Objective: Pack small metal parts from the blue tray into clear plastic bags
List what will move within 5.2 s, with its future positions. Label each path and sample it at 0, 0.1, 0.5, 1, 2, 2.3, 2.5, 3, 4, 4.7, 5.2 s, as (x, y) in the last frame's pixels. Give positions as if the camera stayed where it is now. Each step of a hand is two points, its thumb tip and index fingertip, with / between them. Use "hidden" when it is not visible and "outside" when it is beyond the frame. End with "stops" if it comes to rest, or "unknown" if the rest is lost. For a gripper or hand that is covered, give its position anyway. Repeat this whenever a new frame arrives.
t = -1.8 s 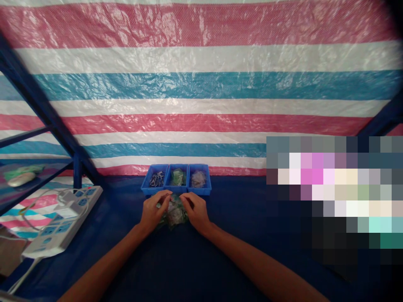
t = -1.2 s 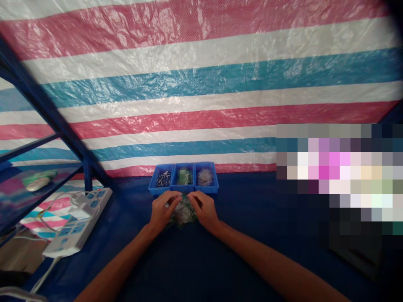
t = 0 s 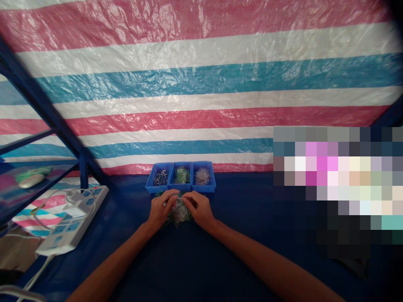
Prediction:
left hand: (175, 197)/(178, 193) (176, 197)/(178, 192) (175, 196)/(176, 197) (174, 195)/(174, 200) (176, 197)/(176, 198) (176, 197)/(175, 200) (175, 197)/(174, 203) (175, 198)/(176, 199) (176, 199)/(178, 197) (175, 196)/(174, 206) (176, 197)/(178, 197)
right hand: (185, 200)/(182, 200) (186, 198)/(183, 199) (189, 196)/(186, 195) (186, 198)/(184, 198) (188, 197)/(186, 194) (186, 199)/(185, 195) (186, 199)/(184, 197) (187, 197)/(185, 196) (188, 197)/(189, 207) (186, 198)/(185, 199) (188, 197)/(186, 205)

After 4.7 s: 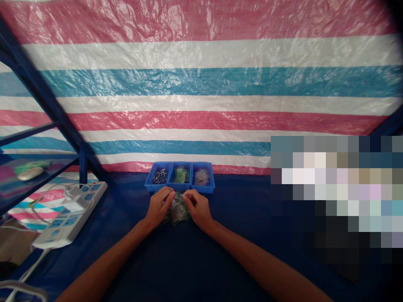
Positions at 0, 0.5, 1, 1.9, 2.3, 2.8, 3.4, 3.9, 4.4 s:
left hand: (174, 194)/(173, 204) (175, 196)/(178, 196) (175, 197)/(178, 197) (174, 195)/(176, 195) (173, 196)/(177, 195) (173, 195)/(173, 194) (172, 196)/(174, 195) (175, 196)/(175, 190) (176, 198)/(177, 196)
right hand: (185, 197)/(184, 199) (187, 196)/(185, 205) (188, 196)/(190, 208) (185, 197)/(182, 197) (187, 196)/(184, 202) (186, 197)/(184, 198) (186, 197)/(183, 201) stops

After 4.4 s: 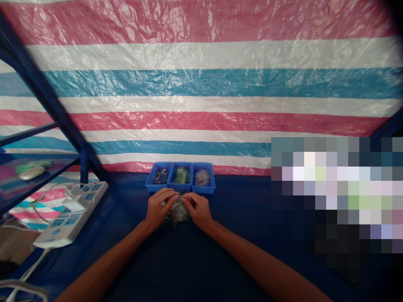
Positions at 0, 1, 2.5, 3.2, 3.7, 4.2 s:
left hand: (176, 198)/(178, 197) (169, 192)/(173, 186) (174, 194)/(176, 194) (179, 199)/(179, 198) (176, 196)/(175, 202) (177, 198)/(179, 196)
right hand: (184, 200)/(182, 200) (188, 197)/(183, 197) (185, 199)/(184, 200) (191, 195)/(189, 201) stops

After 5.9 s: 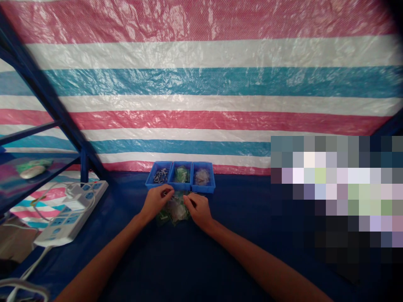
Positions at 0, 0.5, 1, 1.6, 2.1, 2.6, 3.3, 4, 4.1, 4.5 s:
left hand: (174, 192)/(174, 192) (179, 203)/(179, 198) (179, 203)/(180, 202) (177, 198)/(178, 200) (172, 191)/(173, 191) (173, 194)/(175, 192) (179, 197)/(179, 198) (176, 196)/(179, 192) stops
right hand: (186, 198)/(187, 207) (186, 197)/(187, 207) (186, 198)/(187, 208) (186, 197)/(187, 207) (185, 197)/(184, 190) (185, 198)/(184, 202) (186, 198)/(183, 200) (185, 199)/(184, 199) (186, 198)/(184, 200) (186, 197)/(184, 195)

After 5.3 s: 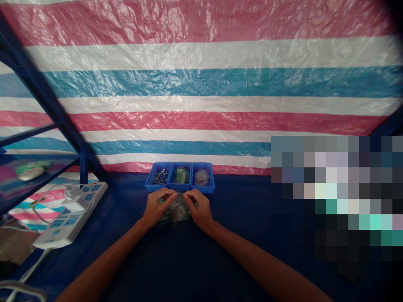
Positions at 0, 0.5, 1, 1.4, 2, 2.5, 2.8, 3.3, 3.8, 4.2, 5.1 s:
left hand: (175, 196)/(177, 196) (175, 195)/(179, 192) (174, 195)/(178, 195) (174, 195)/(176, 197) (174, 196)/(177, 198) (175, 196)/(177, 196) (177, 197)/(177, 196) (176, 197)/(177, 196) (174, 194)/(174, 195) (177, 197)/(179, 194) (172, 192)/(171, 185)
right hand: (186, 197)/(184, 200) (187, 196)/(184, 198) (186, 197)/(183, 200) (185, 198)/(182, 201) (185, 199)/(182, 201) (185, 198)/(182, 200) (185, 198)/(183, 200) (185, 198)/(182, 200) (186, 199)/(182, 196) (187, 197)/(184, 199) (187, 201)/(182, 190)

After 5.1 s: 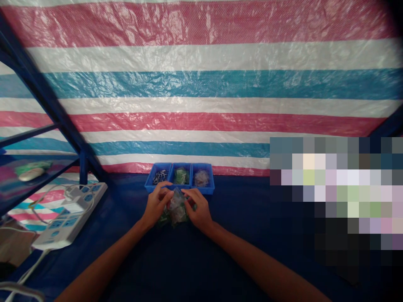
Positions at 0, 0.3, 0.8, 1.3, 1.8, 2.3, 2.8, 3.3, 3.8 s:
small clear plastic bag: (177, 197) (177, 201) (180, 201) (180, 201) (180, 200) (179, 210) hidden hidden hidden
left hand: (172, 193)/(171, 186) (173, 193)/(174, 196) (177, 198)/(178, 198) (177, 198)/(177, 196) (176, 197)/(176, 197) (168, 191)/(171, 189) (170, 212)/(173, 188) (170, 227)/(171, 196) (170, 226)/(171, 198)
right hand: (186, 202)/(182, 192) (185, 200)/(181, 198) (187, 198)/(183, 199) (186, 199)/(184, 201) (186, 198)/(183, 199) (198, 180)/(199, 180) (183, 208)/(183, 196) (181, 230)/(189, 197) (180, 229)/(188, 198)

